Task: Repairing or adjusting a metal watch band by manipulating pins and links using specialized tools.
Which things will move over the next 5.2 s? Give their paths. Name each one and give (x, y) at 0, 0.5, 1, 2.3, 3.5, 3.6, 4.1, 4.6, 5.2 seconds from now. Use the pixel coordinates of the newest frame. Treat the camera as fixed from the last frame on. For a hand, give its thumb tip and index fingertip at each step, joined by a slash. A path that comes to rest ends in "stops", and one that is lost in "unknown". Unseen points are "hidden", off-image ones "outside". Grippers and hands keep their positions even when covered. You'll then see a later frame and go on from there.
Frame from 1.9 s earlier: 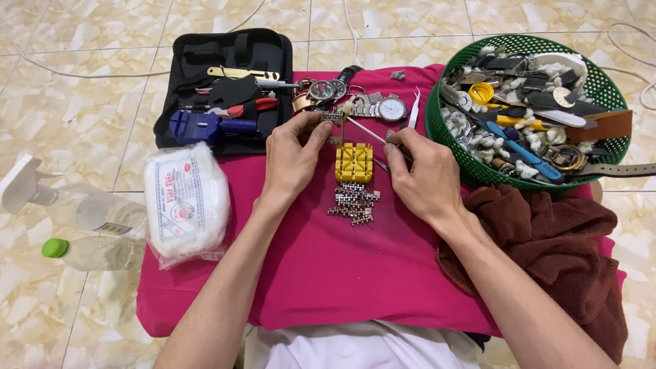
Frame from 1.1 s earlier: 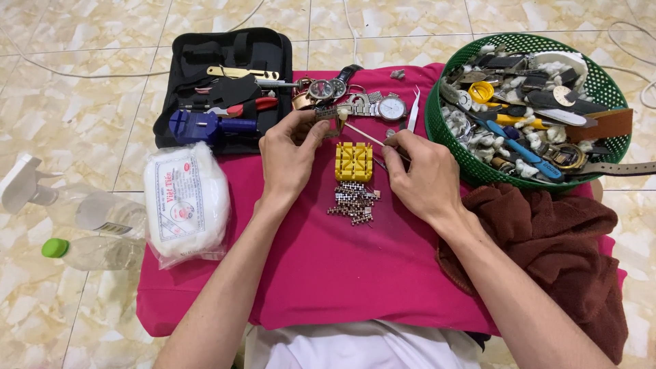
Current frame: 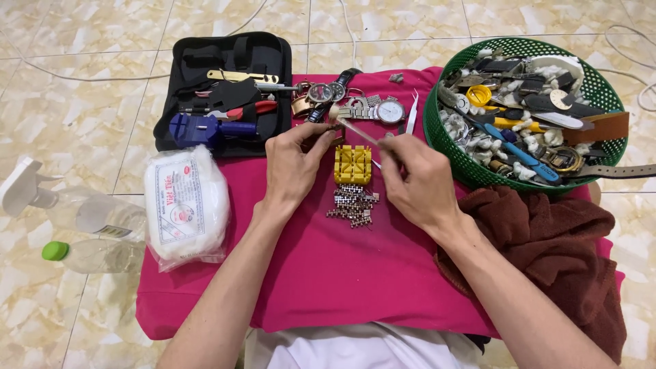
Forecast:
small watchmaker's hammer: (362, 133) (365, 136) (369, 135) (371, 128) (390, 117) (377, 127) (373, 133) (372, 137) (353, 126)
left hand: (328, 134)/(333, 128) (329, 136)/(332, 128) (329, 136)/(333, 129) (334, 141)/(338, 132) (333, 141)/(340, 133) (333, 140)/(340, 132) (333, 141)/(339, 133) (317, 127)/(326, 126) (331, 130)/(342, 122)
right hand: (389, 146)/(381, 142) (396, 145)/(386, 142) (397, 146)/(392, 144) (390, 153)/(387, 150) (402, 149)/(401, 149) (409, 145)/(407, 145) (404, 148)/(403, 148) (397, 153)/(397, 147) (353, 134)/(354, 131)

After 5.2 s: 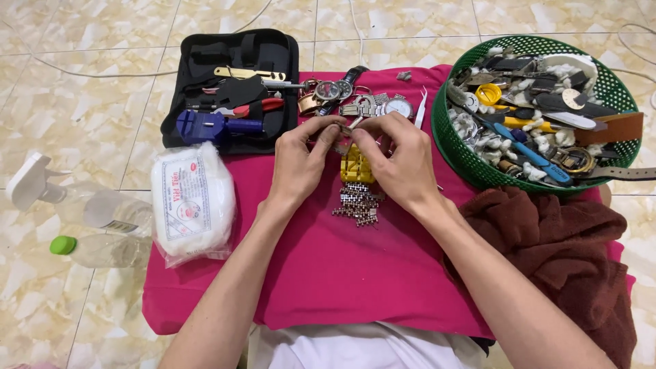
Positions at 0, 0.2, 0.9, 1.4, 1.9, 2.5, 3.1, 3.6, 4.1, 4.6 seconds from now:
right hand: (357, 133)/(358, 130) (368, 130)/(361, 134) (363, 136)/(358, 140) (361, 138)/(355, 139) (361, 139)/(354, 140) (355, 148)/(353, 144) (353, 150)/(352, 146) (353, 152)/(353, 151) (352, 152)/(351, 147) (350, 152)/(349, 147)

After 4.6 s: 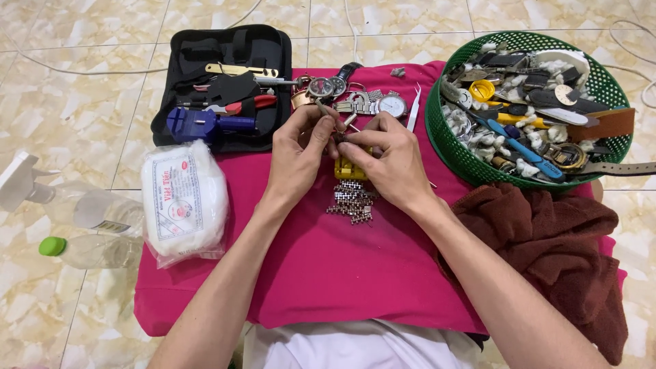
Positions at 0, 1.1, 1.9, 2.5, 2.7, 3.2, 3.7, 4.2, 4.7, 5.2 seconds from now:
thin metal pin punch: (325, 113) (314, 117) (318, 120) (318, 118) (319, 116) (321, 111) (325, 107) (334, 105) (336, 106) (331, 105)
left hand: (329, 116)/(339, 114) (318, 122)/(324, 124) (320, 125)/(327, 128) (324, 122)/(329, 126) (323, 122)/(330, 125) (323, 122)/(331, 121) (326, 116)/(336, 117) (338, 111)/(347, 111) (340, 114)/(347, 114) (335, 112)/(341, 113)
right hand: (347, 148)/(346, 143) (356, 138)/(348, 135) (342, 149)/(340, 141) (343, 148)/(339, 141) (344, 146)/(339, 139) (348, 142)/(342, 137) (358, 157)/(352, 127) (357, 168)/(355, 131) (356, 167)/(354, 132) (359, 149)/(354, 138)

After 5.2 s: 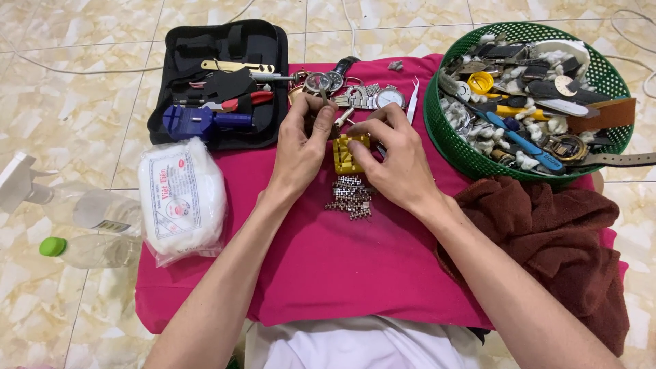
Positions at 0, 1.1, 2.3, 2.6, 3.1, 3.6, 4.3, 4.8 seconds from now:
small watchmaker's hammer: (348, 120) (368, 134) (389, 117) (384, 119) (377, 115) (390, 99) (387, 92) (380, 101)
thin metal pin punch: (325, 100) (332, 107) (337, 112) stops
left hand: (329, 108)/(336, 109) (338, 119)/(342, 119) (340, 122)/(345, 122) (341, 123)/(346, 122) (342, 123)/(345, 123) (339, 124)/(344, 125) stops
right hand: (354, 144)/(349, 134) (384, 145)/(387, 140) (411, 135)/(400, 133) (411, 133)/(396, 126) (410, 128)/(397, 123) (416, 123)/(405, 118) (419, 112)/(408, 110) (422, 116)/(408, 111)

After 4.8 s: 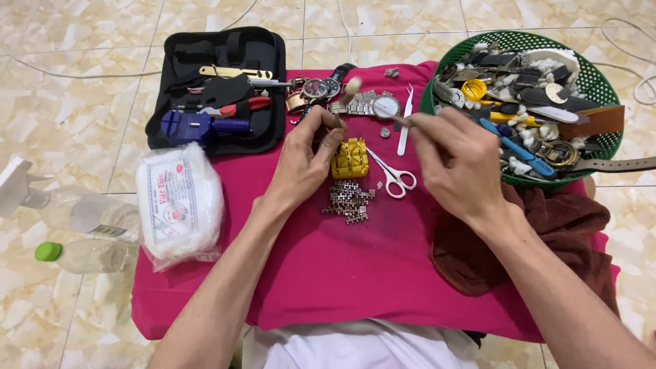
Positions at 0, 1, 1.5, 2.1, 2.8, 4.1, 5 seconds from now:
small watchmaker's hammer: (382, 108) (393, 99) (399, 89) (385, 113) (375, 131) (420, 90) (405, 98)
right hand: (424, 122)/(409, 118) (427, 123)/(412, 119) (432, 117)/(418, 112) (427, 122)/(416, 121) (426, 130)/(415, 127) (435, 124)/(423, 120) (423, 133)/(409, 132)

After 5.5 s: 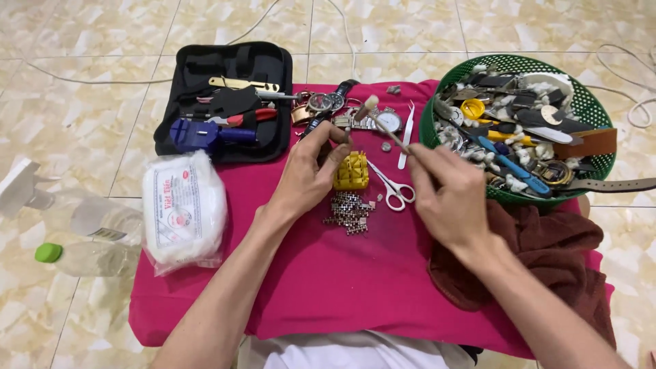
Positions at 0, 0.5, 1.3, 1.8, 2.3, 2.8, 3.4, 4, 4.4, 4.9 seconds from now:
small watchmaker's hammer: (391, 133) (374, 156) (414, 182) stops
metal watch band segment: (347, 147) (328, 145) (330, 149) (332, 149) (337, 143) (333, 143) (331, 146) stops
thin metal pin punch: (347, 133) (314, 119) (311, 116) (314, 117) (316, 125) hidden hidden hidden hidden hidden
left hand: (350, 146)/(353, 145) (323, 127)/(328, 125) (319, 120)/(327, 119) (322, 123)/(331, 124) (327, 127)/(336, 125) (327, 127)/(334, 135) (329, 133)/(329, 143) stops
right hand: (411, 156)/(403, 153) (395, 170)/(395, 168) (347, 148)/(344, 151) (351, 144)/(344, 153) (341, 157)/(344, 153) (334, 146)/(339, 147) (331, 148)/(338, 153) (329, 147)/(337, 158) (331, 145)/(339, 160) (332, 144)/(340, 162)

